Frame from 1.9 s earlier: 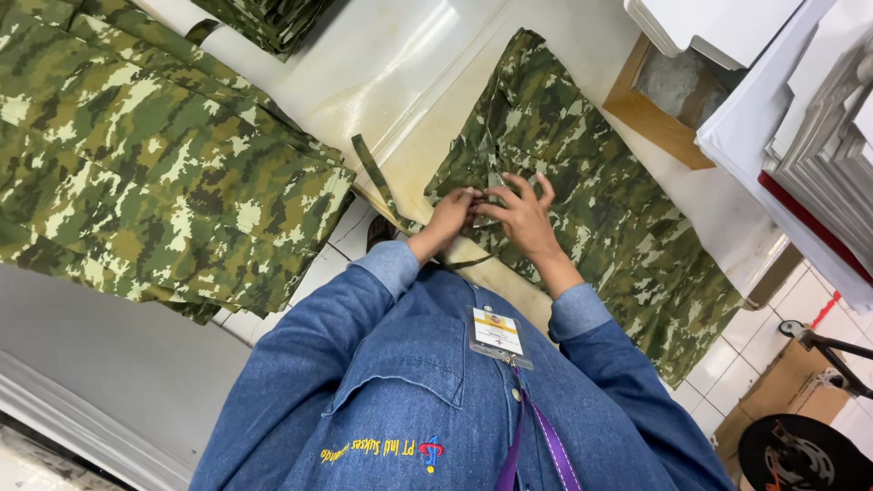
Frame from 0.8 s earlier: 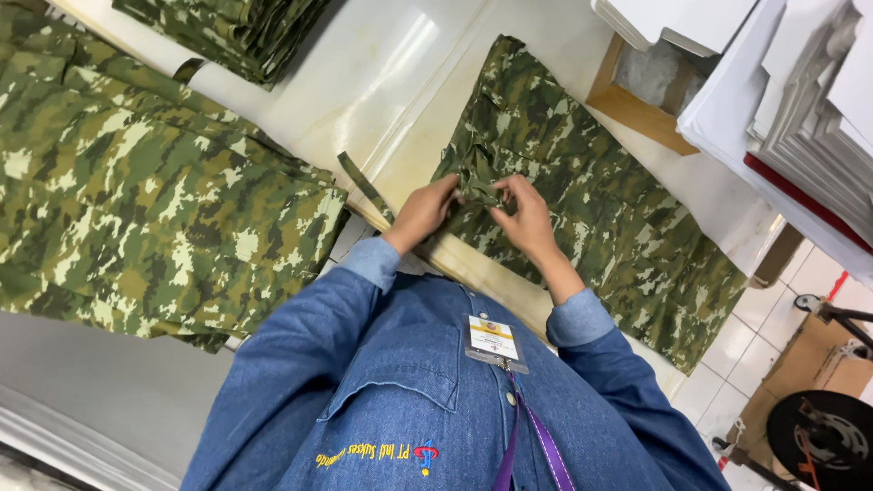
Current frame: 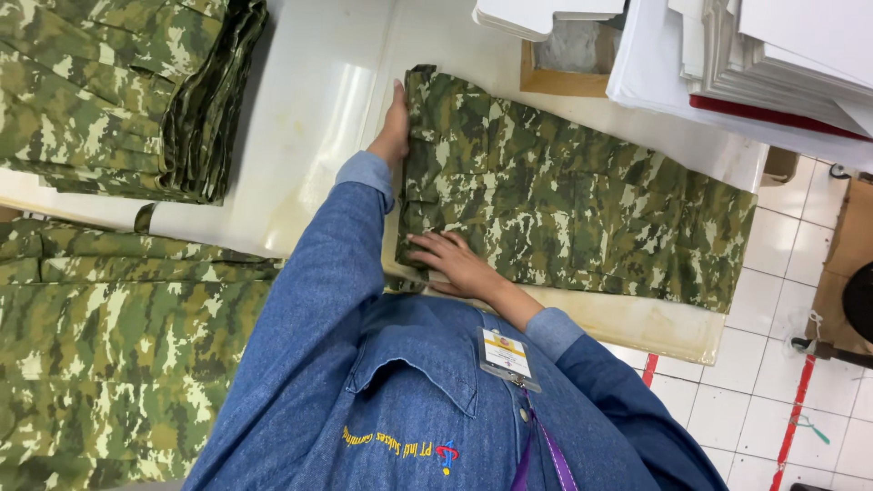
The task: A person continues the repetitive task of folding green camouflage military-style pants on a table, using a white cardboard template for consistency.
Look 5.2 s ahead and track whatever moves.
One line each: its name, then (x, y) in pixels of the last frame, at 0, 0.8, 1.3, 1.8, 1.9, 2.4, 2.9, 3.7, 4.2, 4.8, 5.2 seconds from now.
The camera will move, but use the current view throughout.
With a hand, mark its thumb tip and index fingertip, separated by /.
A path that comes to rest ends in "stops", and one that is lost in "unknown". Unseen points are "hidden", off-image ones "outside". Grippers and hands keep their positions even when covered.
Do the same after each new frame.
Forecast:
green camouflage pants: (566, 198) (563, 195) (569, 194) (578, 193) (576, 194) (553, 200) (556, 182) (547, 195) (559, 198) (601, 207) (554, 211)
left hand: (396, 79)/(417, 94) (393, 288)/(383, 269) (419, 353)/(422, 351) (429, 221)/(416, 216) (434, 215)/(422, 206) (403, 201)/(432, 178) (420, 200)/(422, 187) (409, 216)/(404, 214) (416, 171)/(411, 170) (495, 175)/(494, 138) (425, 220)/(424, 190)
right hand: (425, 283)/(408, 255) (450, 200)/(471, 168) (441, 200)/(449, 184) (454, 198)/(443, 195) (448, 208)/(437, 201) (523, 133)/(530, 132) (523, 255)/(510, 255) (406, 197)/(429, 146) (418, 265)/(406, 236) (607, 290)/(579, 301) (746, 289)/(744, 307)

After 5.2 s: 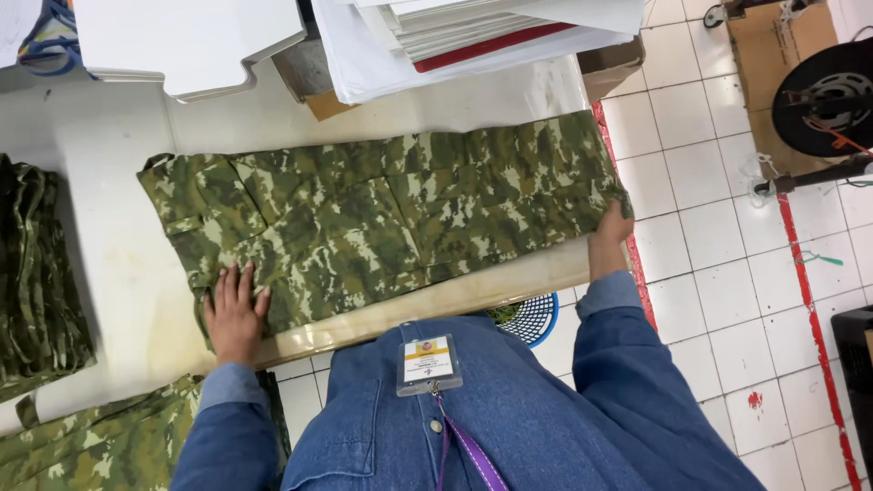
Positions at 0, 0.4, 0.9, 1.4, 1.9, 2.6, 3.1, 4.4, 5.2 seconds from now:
green camouflage pants: (389, 218) (383, 215) (387, 232) (312, 236) (318, 245) (322, 226) (343, 219) (166, 286) outside
left hand: (267, 291)/(250, 266) (353, 290)/(332, 261) (258, 269)/(272, 252) (220, 287)/(186, 264) (325, 298)/(310, 267) (421, 333)/(419, 324) (326, 290)/(306, 286) (151, 357)/(140, 362) outside
right hand: (607, 191)/(621, 205) (610, 184)/(632, 199) (562, 177)/(626, 171) (330, 288)/(316, 283) (419, 228)/(447, 201) (248, 298)/(251, 258) (295, 256)/(282, 261) (240, 232)/(264, 224) outside

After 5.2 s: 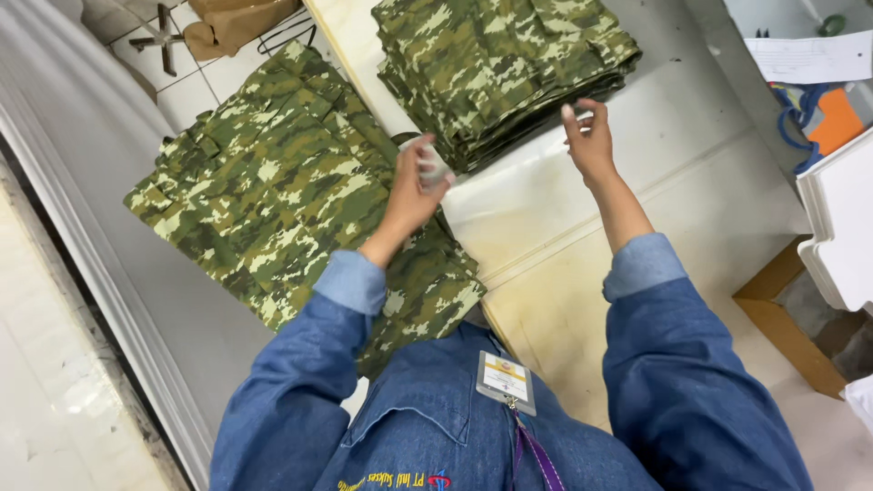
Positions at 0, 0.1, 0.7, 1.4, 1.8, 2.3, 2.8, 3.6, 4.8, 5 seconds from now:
green camouflage pants: (286, 198) (289, 200) (331, 213) (611, 354) (623, 312) (660, 365) (716, 422) (756, 460) (705, 392) (705, 396)
left hand: (450, 181)/(432, 137) (469, 281)/(457, 238) (460, 334)/(454, 309) (553, 367)/(564, 336) (567, 265)/(569, 242) (654, 390)/(657, 370) (631, 416)/(654, 379) (616, 323)/(623, 307) (566, 317)/(561, 291) (564, 323)/(554, 318)
right hand: (567, 108)/(582, 105) (534, 183)/(536, 171) (496, 307)/(478, 271) (729, 455)/(774, 460) (659, 383)/(678, 365) outside outside (719, 490)/(749, 488) (577, 313)/(577, 300) (600, 315)/(609, 292)

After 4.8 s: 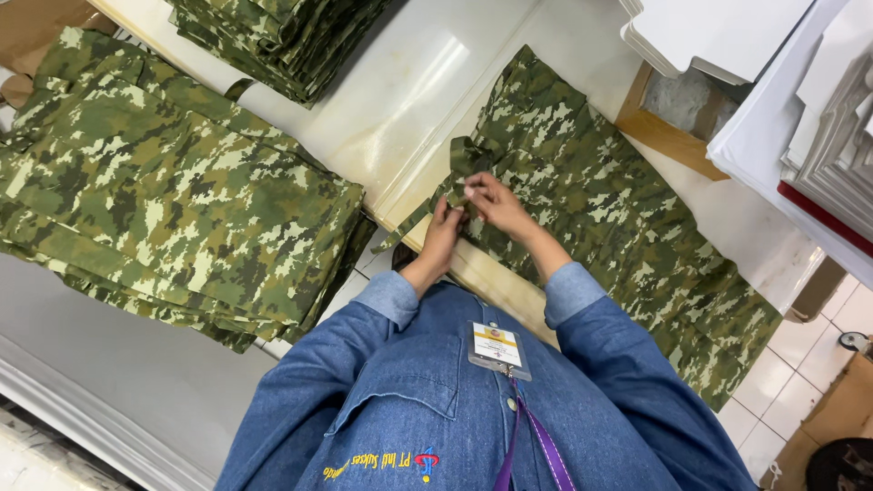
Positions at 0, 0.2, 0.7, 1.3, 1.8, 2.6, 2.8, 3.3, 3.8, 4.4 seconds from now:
green camouflage pants: (607, 218) (608, 221) (600, 222) (606, 217) (604, 216) (601, 220) (601, 219) (611, 220) (626, 225) (625, 226)
left hand: (464, 205)/(455, 186) (464, 212)/(457, 213) (422, 214)/(430, 202) (486, 195)/(491, 200) (494, 212)/(494, 207) (464, 222)/(482, 226) (429, 209)/(444, 204) (474, 207)/(478, 185) (488, 150)/(487, 145) (539, 77)/(527, 49)
right hand: (470, 195)/(467, 184) (487, 187)/(489, 163) (432, 218)/(437, 198) (506, 211)/(502, 214) (496, 204)/(495, 202) (483, 194)/(472, 169) (488, 227)/(479, 200) (498, 206)/(499, 191) (497, 204)/(504, 192) (468, 225)/(464, 198)

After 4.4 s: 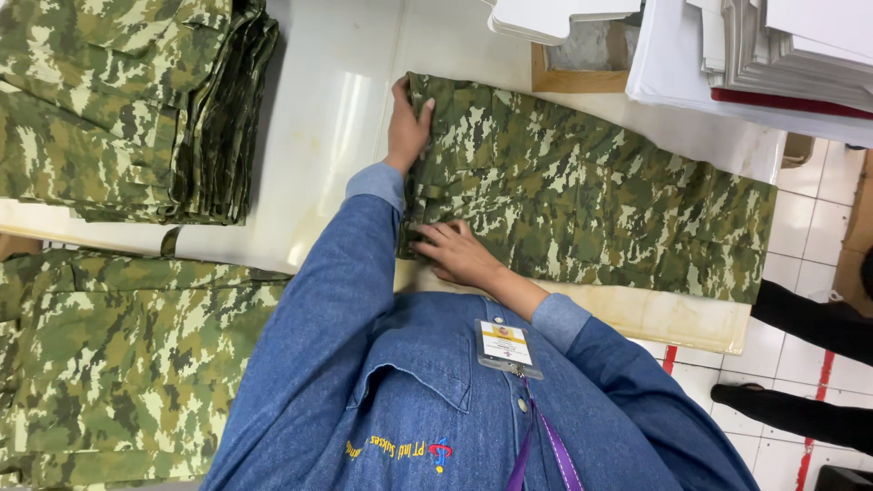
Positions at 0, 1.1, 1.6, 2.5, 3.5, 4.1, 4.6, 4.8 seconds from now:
green camouflage pants: (580, 202) (587, 202) (596, 203) (595, 210) (603, 204) (589, 192) stops
left hand: (432, 97)/(407, 75) (391, 373)/(384, 371) (444, 335)/(441, 330) (424, 314)/(425, 311) (442, 218)/(459, 189) (411, 227)/(406, 220) (423, 187)/(411, 187) (419, 150)/(418, 158)
right hand: (435, 268)/(418, 247) (452, 198)/(463, 175) (449, 195)/(459, 186) (456, 188)/(455, 178) (490, 189)/(486, 185) (430, 245)/(436, 179) (446, 251)/(446, 230) (454, 256)/(450, 245)

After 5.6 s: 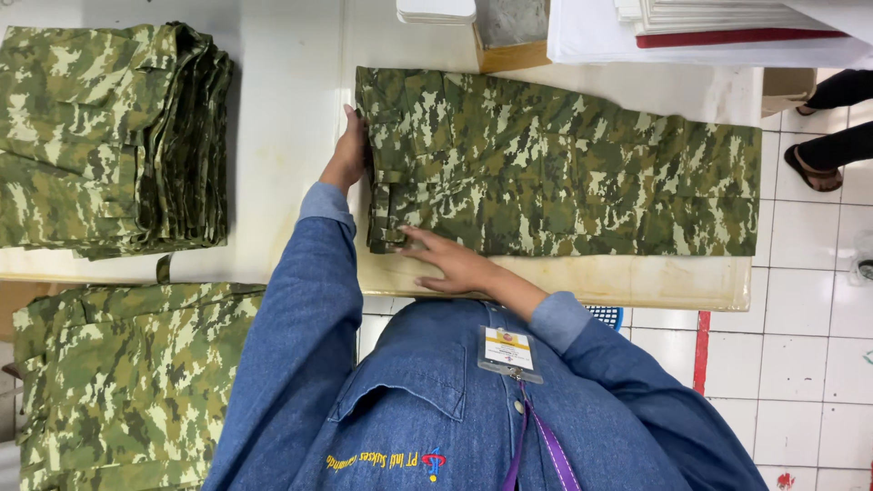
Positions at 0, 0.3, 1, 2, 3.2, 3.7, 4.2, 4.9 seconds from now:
green camouflage pants: (552, 170) (556, 169) (548, 182) (457, 174) (486, 171) (488, 182) (455, 176) (416, 196)
left hand: (355, 95)/(377, 115) (394, 127)/(381, 113) (428, 214)/(416, 186) (348, 207)/(325, 189) (550, 303)/(528, 311) (465, 237)/(429, 217) (439, 250)/(451, 203) (440, 267)/(416, 266)
right hand: (414, 281)/(394, 252) (534, 268)/(533, 268) (816, 225)/(796, 217) (520, 198)/(511, 185) (433, 224)/(422, 194) (439, 215)/(423, 223) (481, 144)/(470, 164) (472, 217)/(480, 236)

